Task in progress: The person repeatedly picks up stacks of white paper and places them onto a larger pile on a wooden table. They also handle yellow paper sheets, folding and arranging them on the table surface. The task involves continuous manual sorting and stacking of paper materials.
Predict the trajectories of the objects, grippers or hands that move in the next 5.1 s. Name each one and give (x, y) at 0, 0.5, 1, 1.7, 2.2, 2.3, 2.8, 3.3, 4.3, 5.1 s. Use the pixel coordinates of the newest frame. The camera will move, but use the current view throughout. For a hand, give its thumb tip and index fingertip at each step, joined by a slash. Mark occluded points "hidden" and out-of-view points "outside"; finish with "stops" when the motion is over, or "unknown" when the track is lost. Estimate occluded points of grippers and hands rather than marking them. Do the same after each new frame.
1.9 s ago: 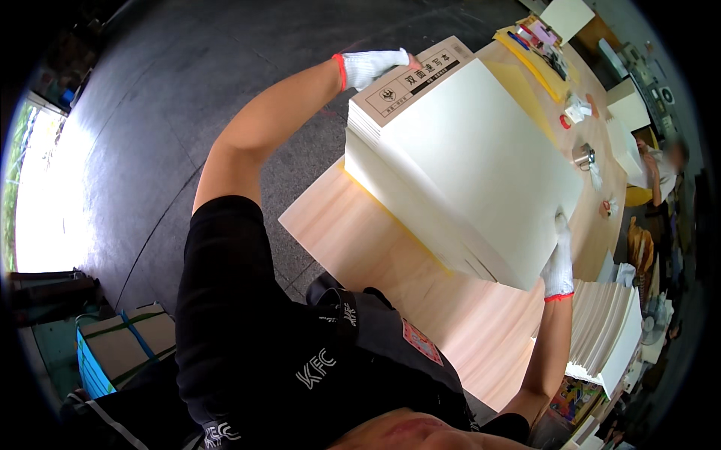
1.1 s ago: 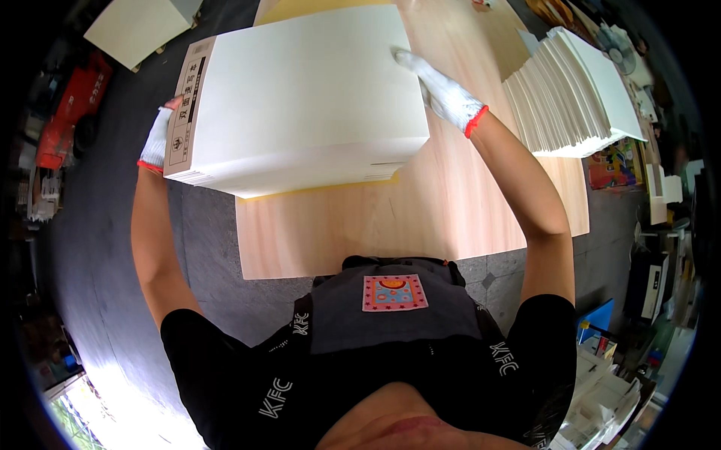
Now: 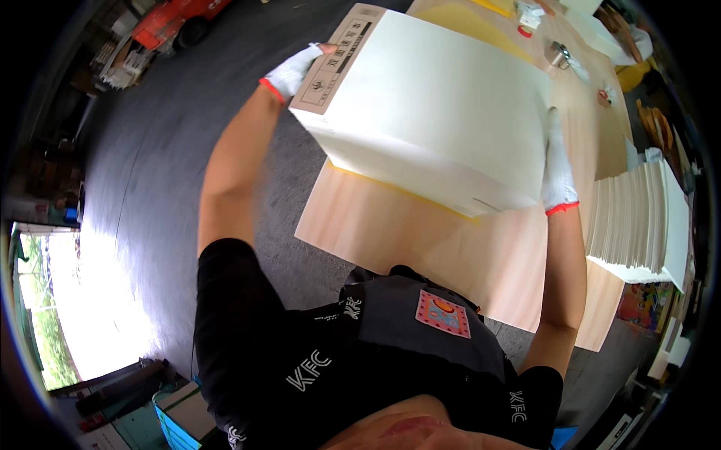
bundle of white sketch pads with brown header: (426, 103) (404, 98) (457, 88) stops
bundle of white sketch pads with brown header: (674, 225) (674, 225) (674, 225) (661, 220) (663, 229) (659, 240) (625, 262) (566, 304) (572, 323) (515, 309)
left hand: (334, 47)/(347, 55) (321, 48)/(333, 56) (569, 95)/(549, 7) (652, 183)/(648, 179) (647, 173)/(640, 176) (645, 165)/(638, 173) (559, 234)/(561, 211) (490, 283)/(489, 261) (485, 289)/(485, 268) (483, 291)/(484, 270)
right hand: (552, 112)/(523, 109) (528, 110)/(519, 106) (689, 243)/(696, 229) (683, 245)/(674, 243) (686, 262)/(674, 259) (675, 286)/(661, 276) (631, 321)/(645, 291) (595, 327)/(605, 300) (634, 325)/(624, 306) (630, 348)/(621, 338)

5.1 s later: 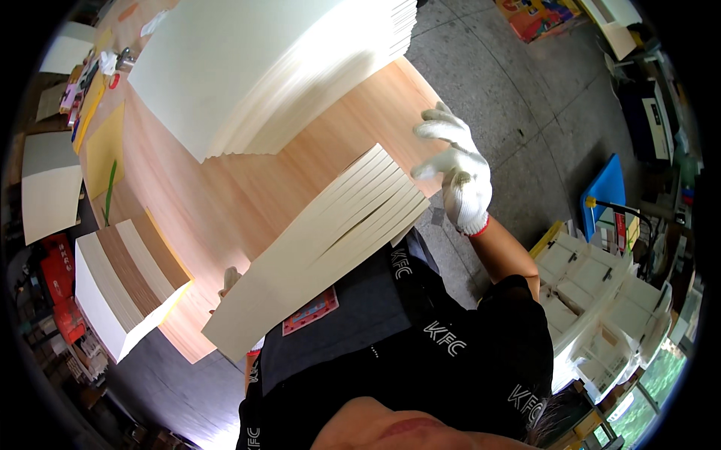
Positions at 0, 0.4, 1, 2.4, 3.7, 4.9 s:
bundle of white sketch pads with brown header: (318, 251) (320, 251) (326, 248) (95, 325) (105, 284) (104, 294)
left hand: (249, 301)/(236, 287) (252, 304)/(238, 290) (253, 301)/(238, 288) (66, 360)/(65, 343) (80, 329)/(86, 320) (79, 331)/(88, 313)
right hand: (453, 177)/(420, 173) (434, 170)/(407, 159) (419, 167)/(396, 117) (64, 264)/(74, 244) (78, 273)/(103, 241) (80, 253)/(89, 255)

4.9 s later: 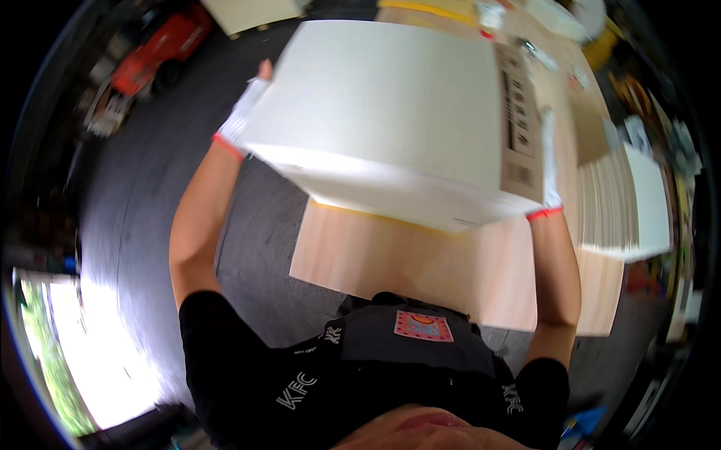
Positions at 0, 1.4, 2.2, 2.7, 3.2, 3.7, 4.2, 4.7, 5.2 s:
bundle of white sketch pads with brown header: (394, 112) (264, 175) (267, 121) (309, 62) (379, 29) stops
tall pile of white and brown sketch pads: (389, 200) (389, 200) (399, 164) (404, 116) (392, 97) stops
stack of yellow paper sheets: (444, 54) (444, 54) (451, 54) (508, 87) (535, 98) stops
left hand: (267, 59)/(312, 76) (353, 215)/(357, 211) (365, 226)/(365, 223) (367, 186)/(366, 182) (496, 189)/(499, 171) (504, 136)/(503, 130) (506, 140)/(510, 128) (507, 140)/(509, 129) (505, 125)/(498, 125)
right hand: (546, 114)/(508, 108) (457, 99)/(463, 88) (454, 87)/(451, 82) (487, 123)/(485, 121) (512, 143)/(510, 140) (534, 198)/(535, 193) stops

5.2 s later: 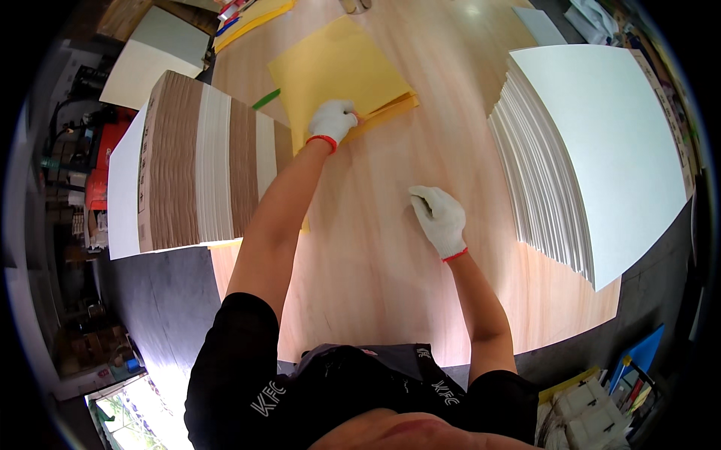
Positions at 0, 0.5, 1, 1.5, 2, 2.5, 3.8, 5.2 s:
yellow paper sheet: (340, 74) (357, 147) (298, 307) (268, 302) (257, 299) stops
yellow paper sheet: hidden hidden hidden hidden hidden hidden (334, 88) (393, 248)
left hand: (356, 116)/(347, 121) (362, 208)/(366, 203) (263, 313)/(265, 305) (303, 321)/(290, 295) (329, 310)/(316, 291) (446, 299)/(444, 277) (350, 140)/(349, 129) (398, 139)/(390, 124)
right hand: (420, 198)/(417, 193) (452, 184)/(455, 170) (369, 317)/(367, 314) (393, 338)/(392, 333) (426, 342)/(427, 328) (506, 335)/(503, 321) (490, 305)/(491, 292) (420, 194)/(424, 171)

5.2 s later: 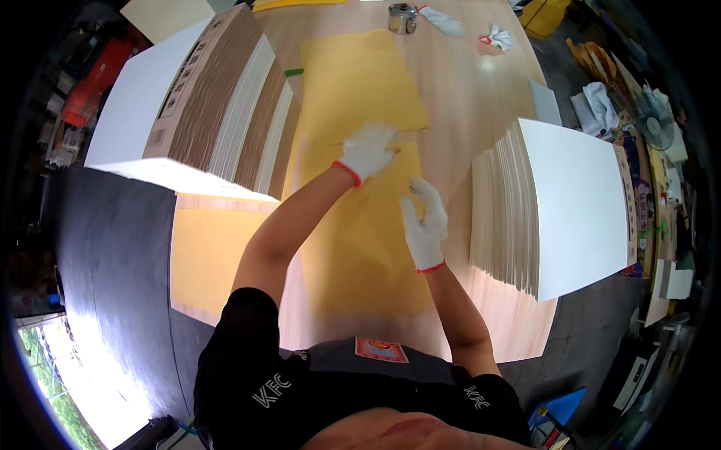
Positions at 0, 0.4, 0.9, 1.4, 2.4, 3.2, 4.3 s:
yellow paper sheet: hidden (359, 85) (368, 92) (363, 91) (359, 88) (376, 111) (291, 277)
left hand: (396, 152)/(393, 137) (386, 128)/(387, 122) (360, 107)/(357, 90) (376, 123)/(378, 110) (388, 116)/(392, 106) (315, 171)/(329, 175) (219, 302)/(221, 296)
right hand: (406, 201)/(415, 184) (410, 182)/(417, 169) (413, 125)/(417, 123) (406, 123)/(408, 118) (401, 130)/(409, 122) (423, 133)/(412, 135) (374, 294)/(378, 292)

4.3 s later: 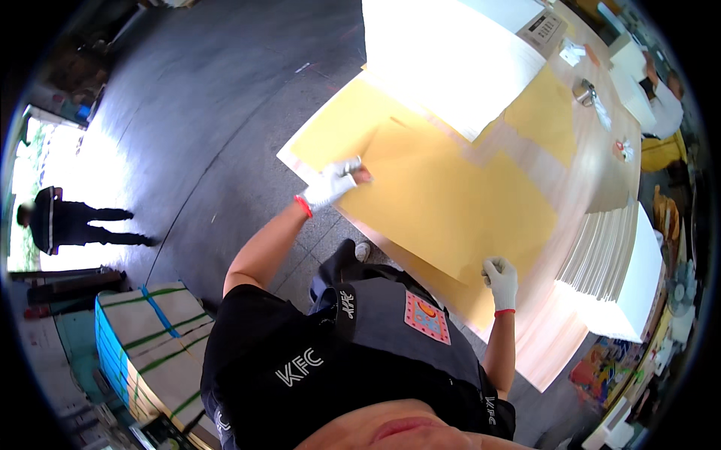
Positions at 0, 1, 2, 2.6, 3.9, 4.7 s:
yellow paper sheet: (473, 301) (473, 301) (473, 301) (473, 301) (512, 255) (505, 249)
yellow paper sheet: (445, 202) (379, 159) (377, 160) (385, 167) stops
left hand: (360, 181)/(365, 176) (312, 148)/(317, 133) (299, 149)/(310, 135) (301, 149)/(309, 132) (301, 152)/(303, 131) (308, 136)/(304, 128)
right hand: (486, 259)/(485, 261) (402, 220)/(421, 196) (411, 227)/(422, 200) (445, 197)/(467, 183) (509, 284)/(538, 295) (400, 239)/(416, 214)

